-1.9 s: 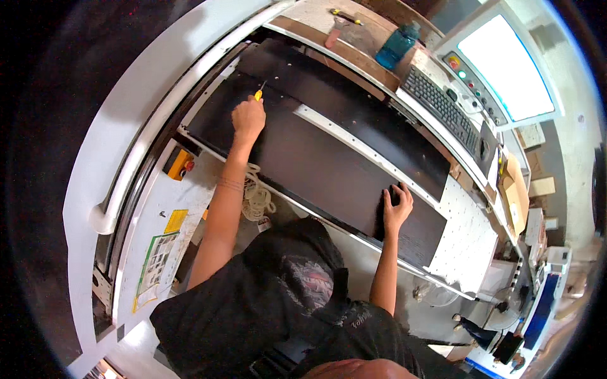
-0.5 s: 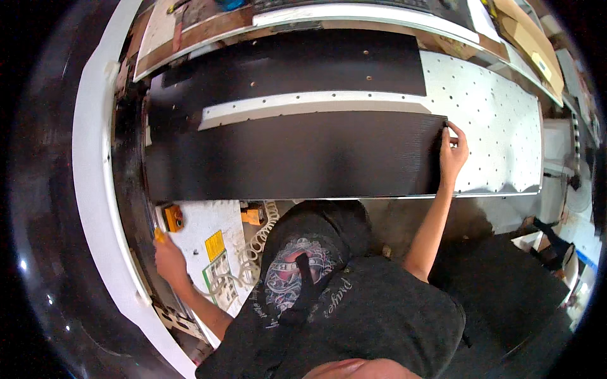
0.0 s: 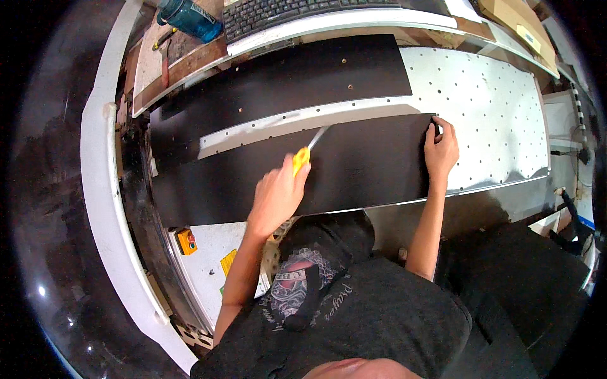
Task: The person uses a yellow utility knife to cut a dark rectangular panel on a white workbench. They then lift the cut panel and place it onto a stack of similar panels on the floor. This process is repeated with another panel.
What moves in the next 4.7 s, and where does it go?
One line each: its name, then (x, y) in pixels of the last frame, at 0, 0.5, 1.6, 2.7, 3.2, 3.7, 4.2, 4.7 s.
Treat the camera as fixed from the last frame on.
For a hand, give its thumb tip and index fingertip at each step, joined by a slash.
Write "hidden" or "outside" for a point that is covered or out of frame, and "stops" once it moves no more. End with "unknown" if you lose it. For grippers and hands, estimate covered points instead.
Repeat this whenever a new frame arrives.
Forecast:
yellow air blow gun: (301, 159) (223, 159) (153, 309) stops
long black wooden panel: (283, 81) (283, 81) (268, 82) (454, 277) (472, 312) (476, 194) (486, 170) (483, 163)
long black wooden panel: (303, 171) (303, 171) (303, 171) (303, 171) (303, 171) (303, 171) (303, 171) (272, 147)
left hand: (307, 165)/(296, 167) (232, 159)/(223, 171) (161, 303)/(158, 312) (376, 303)/(382, 327) (464, 292)/(480, 313) (386, 254)/(395, 241) (355, 254)/(354, 240) (344, 253)/(339, 241)
right hand: (434, 127)/(436, 120) (436, 128)/(440, 121) (399, 45)/(405, 38) outside outside (461, 297)/(472, 300) (483, 229)/(495, 224) (436, 178)/(443, 165)

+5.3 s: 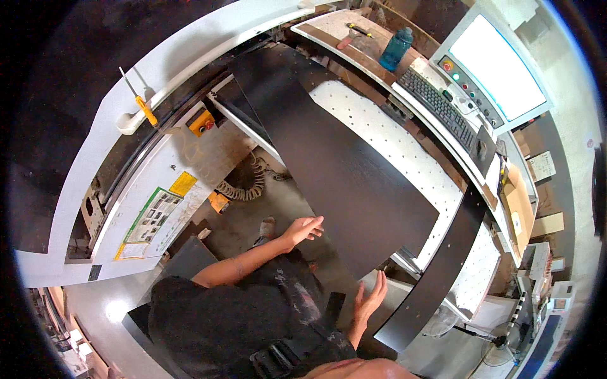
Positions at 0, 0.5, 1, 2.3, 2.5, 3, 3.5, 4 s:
long black wooden panel: (327, 166) (323, 154) (367, 132) (341, 101) (343, 102) (336, 97) (336, 90) (334, 89)
left hand: (321, 218)/(322, 226) (327, 222)/(328, 228) (331, 143)/(341, 151) (299, 99)/(291, 89) (302, 101)/(285, 92) (299, 97)/(277, 81) (296, 83)/(275, 73) (293, 90)/(279, 83)
right hand: (364, 285)/(380, 273) (387, 272)/(396, 268) (479, 313)/(486, 313) (408, 165)/(421, 161) (396, 179)/(408, 166) (388, 166)/(397, 154) (384, 162)/(394, 146) (383, 163)/(392, 151)

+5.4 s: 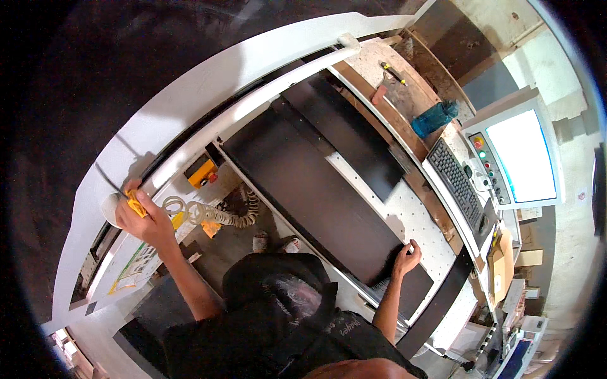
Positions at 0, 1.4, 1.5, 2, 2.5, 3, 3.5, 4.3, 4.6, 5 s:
yellow air blow gun: (135, 203) (340, 288) (336, 286) (333, 291) (357, 282) (399, 279) (369, 266) (326, 282) (327, 291) (324, 227)
left hand: (139, 193)/(134, 185) (329, 176)/(328, 159) (332, 177)/(331, 161) (320, 169)/(317, 167) (326, 197)/(327, 180) (332, 209)/(335, 193) (351, 299)/(364, 262) (337, 289)/(313, 279) (337, 297)/(313, 284) (334, 236)/(313, 227)
right hand: (409, 245)/(413, 241) (345, 296)/(330, 300) (345, 292)/(330, 295) (347, 296)/(336, 301) (365, 289)/(353, 291) (401, 285)/(390, 282) (368, 270)/(364, 262) (386, 249)/(386, 244) stops

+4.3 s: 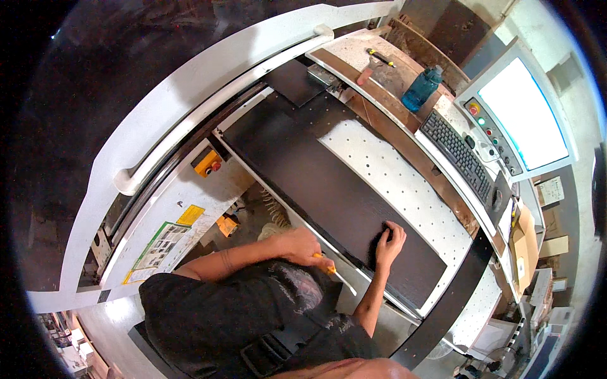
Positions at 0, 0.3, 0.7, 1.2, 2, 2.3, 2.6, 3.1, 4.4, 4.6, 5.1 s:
yellow air blow gun: (323, 262) (325, 272) (319, 205) (225, 145) (324, 236) (334, 237) (331, 229) (328, 225) stops
left hand: (331, 265)/(309, 258) (331, 274)/(310, 264) (326, 210)/(307, 204) (233, 146)/(221, 155) (336, 243)/(308, 245) (345, 244)/(323, 241) (341, 235)/(326, 231) (339, 229)/(317, 228) stops
right hand: (389, 229)/(388, 223) (388, 230)/(387, 223) (386, 228)/(387, 222) (385, 229)/(386, 222) (381, 231)/(383, 225) (380, 231)/(382, 225) (381, 231)/(382, 224) (371, 233)/(379, 225) (366, 234)/(378, 225) stops

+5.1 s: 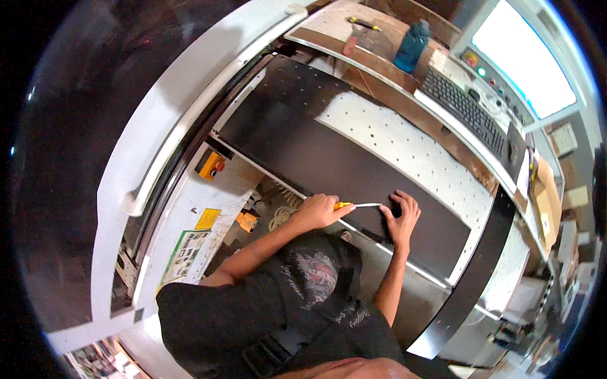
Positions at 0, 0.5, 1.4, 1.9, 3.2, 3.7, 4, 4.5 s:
yellow air blow gun: (341, 206) (334, 205) (339, 172) (269, 117) (122, 181) (149, 185) stops
long black wooden panel: (411, 136) (411, 136) (411, 136) (411, 136) (411, 136) (411, 136) (401, 130) (387, 127)
left hand: (351, 208)/(330, 210) (347, 207)/(327, 207) (359, 179)/(345, 181) (287, 117)/(266, 122) (128, 170)/(122, 184) (307, 155)/(306, 145) (367, 254)/(371, 249) (336, 235)/(335, 230)
right hand: (382, 207)/(394, 198) (380, 209)/(392, 201) (395, 217)/(399, 210) (394, 218)/(397, 212) (395, 219)/(396, 213) (400, 215)/(399, 208) (460, 190)/(468, 188) (472, 175)/(475, 174)

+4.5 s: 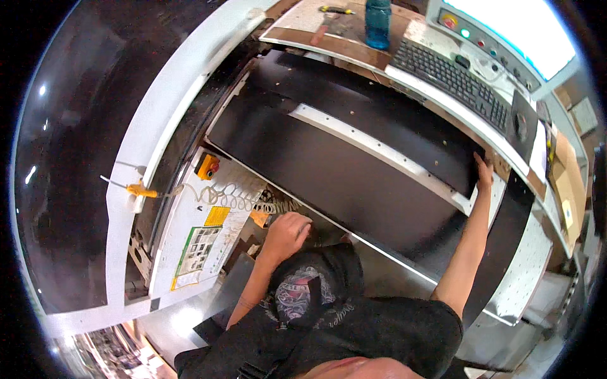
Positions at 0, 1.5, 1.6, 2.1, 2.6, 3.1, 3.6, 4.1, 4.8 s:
long black wooden panel: (375, 112) outside outside (444, 323) (473, 282) (482, 275) stops
long black wooden panel: (332, 180) (332, 180) (332, 180) (332, 180) (332, 180) (332, 180) (329, 167) (307, 185) (282, 166)
left hand: (308, 228)/(308, 223) (393, 364)/(402, 374) (404, 361)/(412, 372) (417, 322)/(429, 317) (364, 301)/(370, 293) (354, 306)/(357, 298) (334, 283)/(338, 272) (296, 249)/(299, 236) (310, 183)/(313, 175)
right hand: (475, 153)/(479, 152) outside outside outside (427, 352)/(427, 357) (439, 318)/(451, 317) (430, 264)/(446, 262) (375, 288)/(378, 273) (463, 311)/(469, 302)

